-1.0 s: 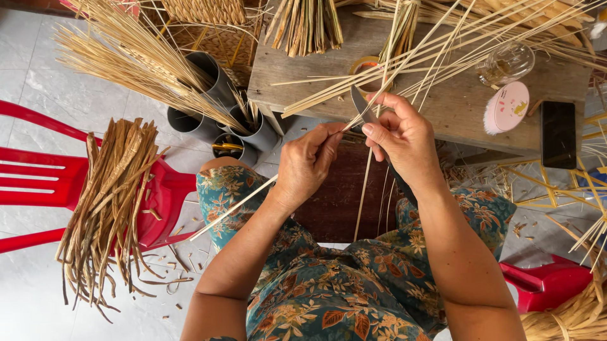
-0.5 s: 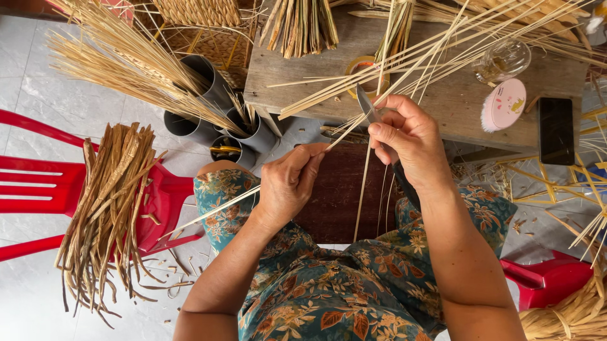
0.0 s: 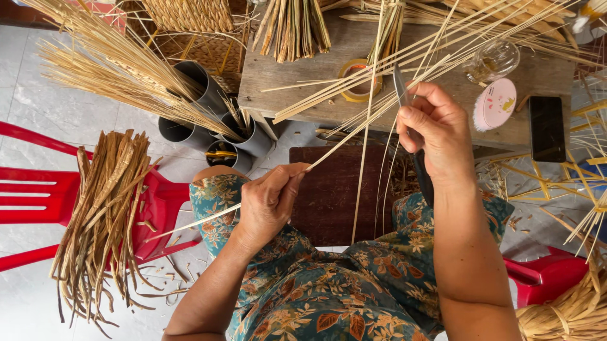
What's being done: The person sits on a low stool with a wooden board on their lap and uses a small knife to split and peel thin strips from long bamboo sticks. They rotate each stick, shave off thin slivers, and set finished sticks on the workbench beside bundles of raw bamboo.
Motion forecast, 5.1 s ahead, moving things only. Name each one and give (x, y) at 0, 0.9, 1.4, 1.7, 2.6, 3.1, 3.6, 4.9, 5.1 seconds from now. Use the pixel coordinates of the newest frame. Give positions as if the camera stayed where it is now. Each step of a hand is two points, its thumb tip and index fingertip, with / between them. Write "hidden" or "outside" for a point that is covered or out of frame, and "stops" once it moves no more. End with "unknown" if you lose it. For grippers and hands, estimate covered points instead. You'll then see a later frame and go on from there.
small black-handled knife: (414, 137) (397, 142) (426, 134) (538, 121) (497, 119) (515, 126) (406, 145) (357, 183) (348, 179)
long pale bamboo stick: (318, 162) (370, 113) (407, 99) (484, 126) (462, 136) (455, 137) (383, 126) (265, 235) (268, 227)
thin peeled bamboo sliver: hidden hidden (320, 132) (260, 148) (348, 147) (322, 182) stops
left hand: (300, 174)/(304, 167) (318, 165)/(325, 162) (319, 139)/(320, 137) (258, 59)/(261, 68) (353, 125)/(352, 122) (389, 189)/(396, 191) (373, 161)/(383, 161) (311, 199)/(306, 169) (310, 187)/(308, 166)
right hand: (405, 108)/(406, 93) (375, 115)/(367, 112) (419, 92)/(413, 100) (559, 73)/(560, 67) (513, 63)/(509, 75) (537, 66)/(532, 74) (385, 111)/(378, 108) (316, 185)/(318, 179) (328, 177)/(326, 162)

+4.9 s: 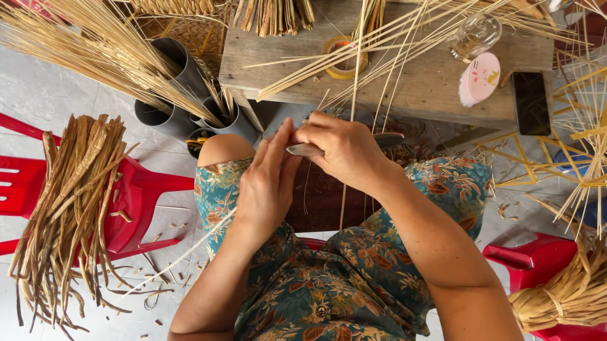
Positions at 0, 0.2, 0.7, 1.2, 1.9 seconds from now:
small black-handled knife: (345, 145) (334, 133) (351, 171) (349, 193) (350, 201)
long pale bamboo stick: (242, 202) (244, 192) (251, 183) (228, 218) (234, 215)
left hand: (293, 159)/(287, 122) (293, 149)/(290, 123) (286, 156)/(291, 143) (306, 150)/(302, 134) (316, 156)/(312, 138)
right hand: (300, 149)/(302, 141) (312, 131)/(309, 114) (334, 139)/(313, 112) (347, 140)/(318, 120) (346, 152)/(323, 131)

